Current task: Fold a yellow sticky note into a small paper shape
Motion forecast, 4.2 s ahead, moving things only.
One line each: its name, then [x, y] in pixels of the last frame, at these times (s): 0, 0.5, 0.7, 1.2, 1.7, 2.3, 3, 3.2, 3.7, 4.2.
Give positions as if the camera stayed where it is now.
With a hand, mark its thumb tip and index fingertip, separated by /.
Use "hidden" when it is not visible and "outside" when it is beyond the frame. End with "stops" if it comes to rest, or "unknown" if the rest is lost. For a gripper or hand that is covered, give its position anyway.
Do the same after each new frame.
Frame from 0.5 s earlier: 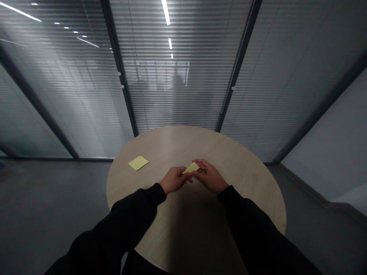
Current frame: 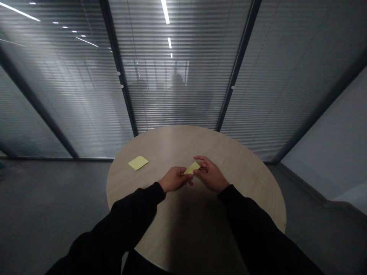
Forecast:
left hand: [194, 176]/[192, 181] [193, 173]/[190, 177] [193, 174]/[191, 178] [190, 167]/[191, 176] [192, 171]/[191, 175] [188, 167]/[188, 175] [186, 167]/[183, 172] [186, 166]/[182, 172] [185, 162]/[183, 164] [187, 165]/[182, 157]
right hand: [193, 171]/[193, 159] [197, 166]/[195, 163] [191, 172]/[194, 175] [194, 166]/[196, 170] [201, 161]/[202, 165] [192, 169]/[191, 171] [194, 165]/[197, 156] [194, 168]/[193, 164] [197, 170]/[192, 164] [194, 169]/[193, 168]

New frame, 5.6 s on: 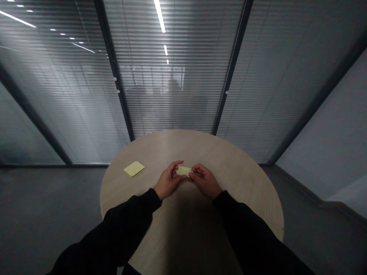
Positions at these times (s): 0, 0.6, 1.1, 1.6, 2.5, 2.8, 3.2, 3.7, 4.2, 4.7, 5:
folded yellow sticky note: [184, 171] [184, 173] [184, 173] [184, 173] [184, 180] [184, 181] [184, 177] [185, 175] [186, 175] [184, 174] [190, 167]
left hand: [187, 177]/[183, 164] [186, 175]/[183, 170] [185, 173]/[183, 169] [185, 174]/[183, 169] [188, 182]/[188, 181] [190, 183]/[186, 190] [189, 181]/[187, 189] stops
right hand: [189, 173]/[192, 173] [189, 171]/[192, 169] [190, 170]/[191, 168] [189, 172]/[189, 173] [189, 176]/[188, 178] [187, 177]/[186, 179] [186, 178]/[186, 180] [187, 176]/[186, 176] [187, 177]/[190, 183] [191, 172]/[189, 176] [194, 167]/[196, 174]

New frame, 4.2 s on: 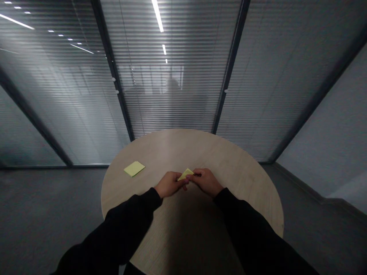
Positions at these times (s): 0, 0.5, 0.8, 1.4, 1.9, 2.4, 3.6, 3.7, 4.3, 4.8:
folded yellow sticky note: [186, 174] [184, 173] [190, 166] [185, 170] [186, 171] [186, 169] [185, 174] [185, 175] [185, 173] [185, 170]
left hand: [189, 180]/[187, 187] [188, 178]/[186, 186] [189, 179]/[187, 186] [187, 175]/[186, 179] [187, 176]/[185, 182] [186, 174]/[184, 179] [181, 168]/[184, 167] [182, 167]/[186, 168] [184, 173]/[185, 164] [181, 170]/[179, 168]
right hand: [187, 176]/[190, 182] [191, 171]/[189, 174] [194, 166]/[196, 172] [187, 172]/[189, 177] [195, 164]/[195, 167] [188, 171]/[190, 175] [187, 175]/[190, 178] [186, 177]/[190, 180] [188, 170]/[192, 173] [193, 170]/[188, 168]

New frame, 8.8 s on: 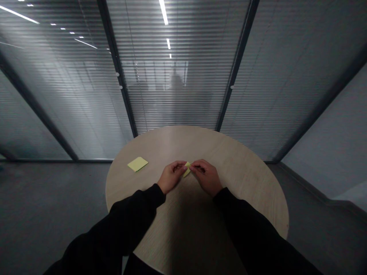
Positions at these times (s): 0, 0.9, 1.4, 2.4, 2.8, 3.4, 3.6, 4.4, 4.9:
left hand: [187, 167]/[187, 164] [187, 166]/[187, 170] [187, 167]/[186, 169] [188, 168]/[187, 170] [189, 171]/[188, 172] [191, 171]/[190, 172] [190, 172]/[190, 171] [188, 168]/[188, 168] [187, 167]/[188, 168]
right hand: [191, 166]/[190, 168] [189, 168]/[191, 169] [196, 162]/[196, 158] [189, 170]/[188, 167] [189, 171]/[189, 169] [190, 170]/[192, 169] [191, 169]/[193, 169] [190, 169]/[190, 169] [190, 168]/[192, 163]

